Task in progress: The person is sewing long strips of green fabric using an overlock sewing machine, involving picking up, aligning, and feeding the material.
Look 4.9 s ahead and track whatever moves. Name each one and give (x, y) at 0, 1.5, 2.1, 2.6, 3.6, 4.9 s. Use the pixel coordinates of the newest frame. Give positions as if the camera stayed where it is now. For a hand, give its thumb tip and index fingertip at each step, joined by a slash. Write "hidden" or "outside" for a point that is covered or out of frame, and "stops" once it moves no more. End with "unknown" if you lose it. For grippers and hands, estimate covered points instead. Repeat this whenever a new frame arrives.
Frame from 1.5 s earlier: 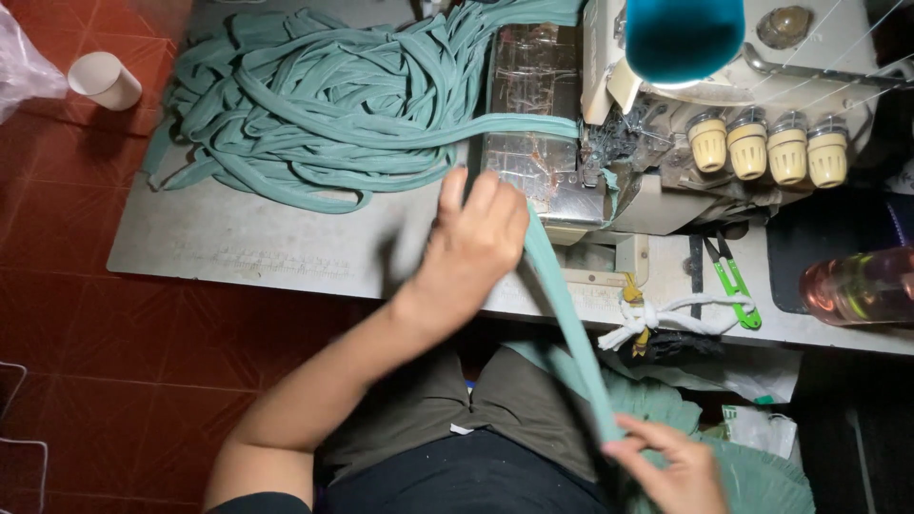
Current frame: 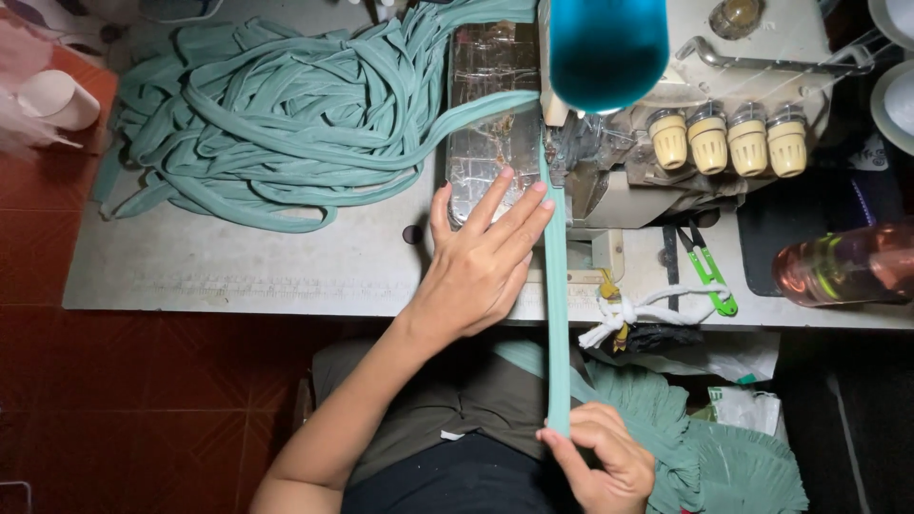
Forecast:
green fabric strip: (557, 286) (557, 290) (533, 337) (534, 323) (540, 301) (545, 313)
left hand: (527, 253)/(553, 206) (510, 443)/(519, 417) (503, 497)/(494, 498) (498, 474)/(494, 476) (497, 453)/(496, 464) (503, 483)/(490, 465)
right hand: (541, 427)/(552, 437) (571, 427)/(559, 412) (522, 468)/(542, 434) (525, 425)/(502, 414) (508, 444)/(507, 442) (524, 464)/(516, 459)

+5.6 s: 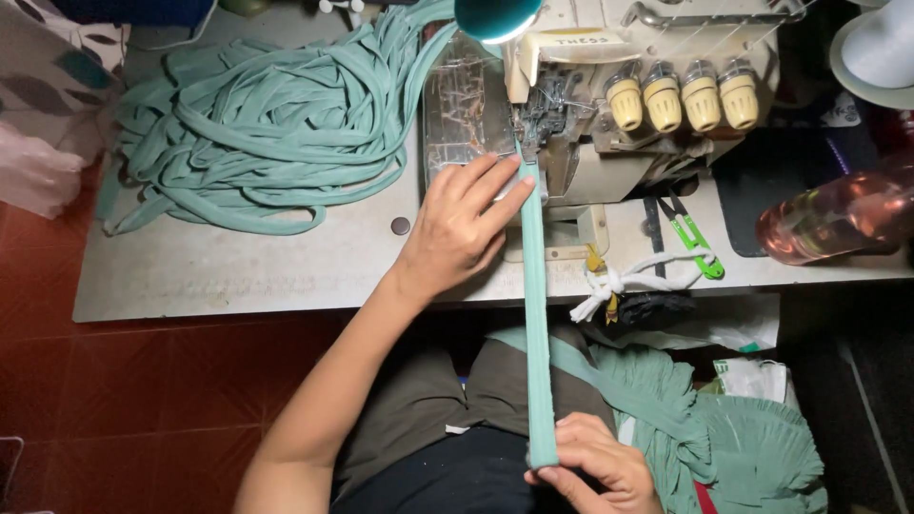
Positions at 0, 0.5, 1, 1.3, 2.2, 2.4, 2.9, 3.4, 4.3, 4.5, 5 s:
green fabric strip: (536, 300) (531, 276) (529, 247) (525, 215) (542, 251) (544, 269) (525, 276) (524, 275) (526, 277) (524, 280) (523, 291)
left hand: (489, 209)/(527, 179) (485, 201)/(519, 176) (488, 204)/(517, 178) (492, 206)/(517, 180) (479, 303)/(496, 269) (474, 376)/(490, 360) (493, 407)/(503, 371) (490, 405)/(501, 370) (502, 421)/(496, 371) (505, 431)/(495, 375) (487, 434)/(496, 385)
right hand: (537, 465)/(531, 469) (532, 410)/(531, 418) (528, 319)/(518, 324) (526, 265)/(516, 274) (533, 347)/(529, 339) (527, 382)/(538, 368) (506, 414)/(515, 418) (510, 411)/(515, 417) (510, 419)/(510, 402) (511, 420)/(505, 411) (510, 438)/(504, 434)

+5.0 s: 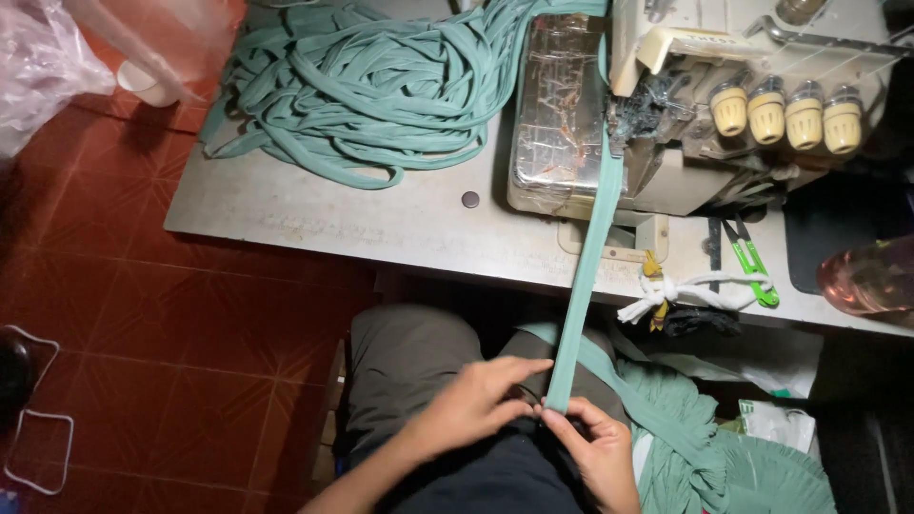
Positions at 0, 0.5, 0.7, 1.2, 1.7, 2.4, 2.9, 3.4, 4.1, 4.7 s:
green fabric strip: (586, 278) (593, 304) (590, 299) (596, 263) (603, 218) (624, 171) (605, 169) (605, 170) (613, 180) (621, 172)
pink translucent bottle: (871, 278) (871, 278) (871, 278) (871, 278) (871, 278) (871, 278) outside (912, 202) stops
left hand: (532, 401)/(548, 358) (569, 197)/(603, 173) (572, 190)/(610, 177) (572, 188)/(615, 171) (576, 190)/(615, 170) (595, 200)/(617, 175) (562, 200)/(595, 171) (560, 197)/(596, 171) (575, 192)/(614, 168) (589, 184)/(613, 169)
right hand: (546, 415)/(540, 410) (562, 462)/(555, 454) (560, 457)/(551, 440) (568, 382)/(562, 383) (585, 287)/(580, 283) (650, 213)/(649, 218) (892, 210)/outside (728, 239)/(706, 242) (637, 200)/(590, 209) (619, 200)/(617, 205)

